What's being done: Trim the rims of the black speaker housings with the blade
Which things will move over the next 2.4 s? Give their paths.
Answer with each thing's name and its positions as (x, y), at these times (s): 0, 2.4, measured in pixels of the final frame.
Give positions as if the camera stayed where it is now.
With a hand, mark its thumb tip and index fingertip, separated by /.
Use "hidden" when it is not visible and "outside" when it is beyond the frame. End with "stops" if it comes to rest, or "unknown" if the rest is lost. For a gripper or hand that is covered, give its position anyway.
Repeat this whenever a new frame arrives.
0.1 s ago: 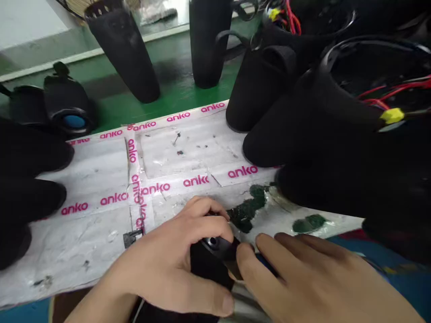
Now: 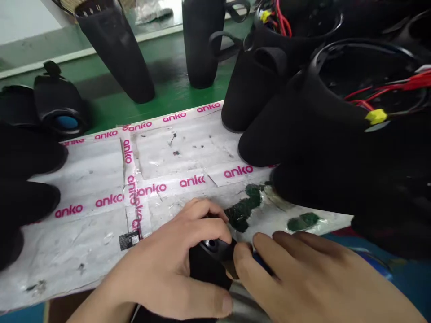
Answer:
black speaker housing: (205, 274) (190, 283)
left hand: (239, 318)/(233, 268) (211, 287)/(209, 238)
right hand: (248, 255)/(240, 246) (246, 263)/(244, 271)

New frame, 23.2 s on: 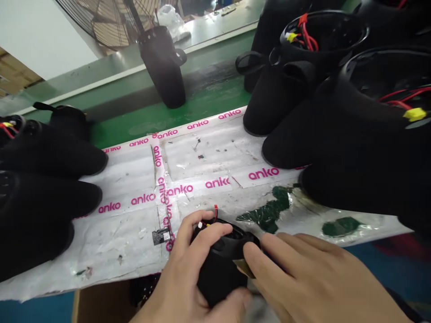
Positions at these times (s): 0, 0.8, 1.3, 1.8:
black speaker housing with wires: (222, 269) (230, 265) (232, 265) (218, 273)
blue-handled trimming blade: (245, 266) (263, 253) (264, 243) hidden
left hand: (224, 280)/(229, 231) (236, 282)/(245, 227) (241, 276)/(250, 231) (221, 265)/(221, 225)
right hand: (259, 262)/(248, 263) (275, 251)/(258, 244) (284, 258)/(266, 249) unknown

